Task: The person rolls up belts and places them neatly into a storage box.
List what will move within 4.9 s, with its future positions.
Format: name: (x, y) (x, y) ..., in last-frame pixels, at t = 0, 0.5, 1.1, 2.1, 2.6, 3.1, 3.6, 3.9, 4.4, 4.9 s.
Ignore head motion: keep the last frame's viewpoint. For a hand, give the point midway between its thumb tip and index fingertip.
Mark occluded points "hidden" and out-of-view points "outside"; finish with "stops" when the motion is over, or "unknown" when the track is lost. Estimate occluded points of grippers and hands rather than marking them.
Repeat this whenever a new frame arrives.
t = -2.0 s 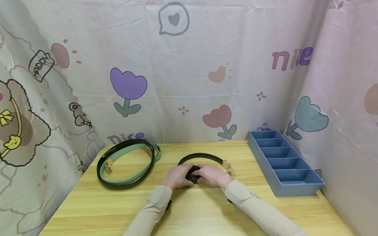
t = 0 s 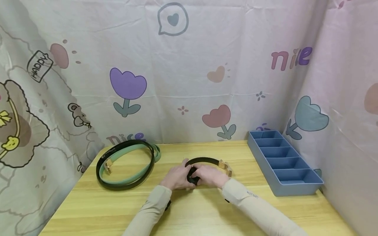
right hand: (190, 185) (189, 182) (188, 182) (188, 174) (189, 176) (191, 175) (191, 172) (194, 175) (191, 181) (193, 186)

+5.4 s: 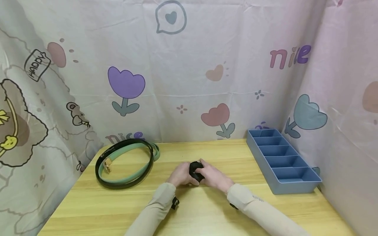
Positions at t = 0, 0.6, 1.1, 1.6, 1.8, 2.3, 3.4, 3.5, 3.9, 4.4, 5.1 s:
black belt with gold buckle: (196, 170) (202, 167) (219, 160) (244, 150) (249, 142) (269, 145) (272, 152) stops
left hand: (193, 179) (201, 171) (213, 161) (237, 166) (245, 170) (269, 185) (271, 188) (271, 188) (269, 188) (247, 183) (180, 165)
right hand: (194, 181) (199, 173) (216, 166) (239, 148) (245, 139) (262, 139) (268, 154) unknown

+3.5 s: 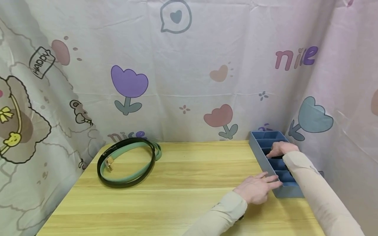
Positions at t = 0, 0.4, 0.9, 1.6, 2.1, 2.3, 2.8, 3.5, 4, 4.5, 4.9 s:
dark belt with gunmetal buckle: (126, 162) (126, 162) (126, 162) (126, 162) (126, 162) (125, 162) (122, 162) (104, 151) (104, 133) (159, 135) (181, 143)
left hand: (274, 191) (272, 191) (250, 186) (182, 166) (155, 149) (154, 150) (148, 150) (121, 133) (123, 114) (165, 123) (200, 147)

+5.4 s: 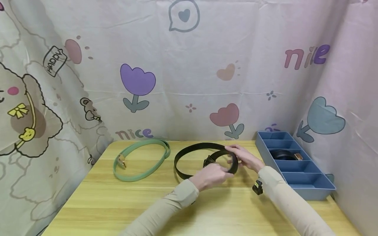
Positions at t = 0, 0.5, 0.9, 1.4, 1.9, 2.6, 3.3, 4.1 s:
left hand: (227, 178) (228, 189) (210, 189) (195, 188) (188, 183) (181, 169) (202, 188) (205, 192)
right hand: (225, 147) (226, 161) (227, 159) (237, 159) (234, 161) (232, 183) (212, 196) (207, 195)

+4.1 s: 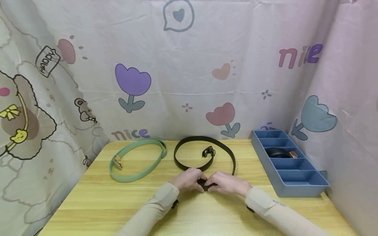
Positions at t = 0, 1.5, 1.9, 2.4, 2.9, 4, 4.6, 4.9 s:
left hand: (202, 192) (200, 187) (202, 187) (202, 180) (201, 187) (202, 185) (206, 182) (201, 188)

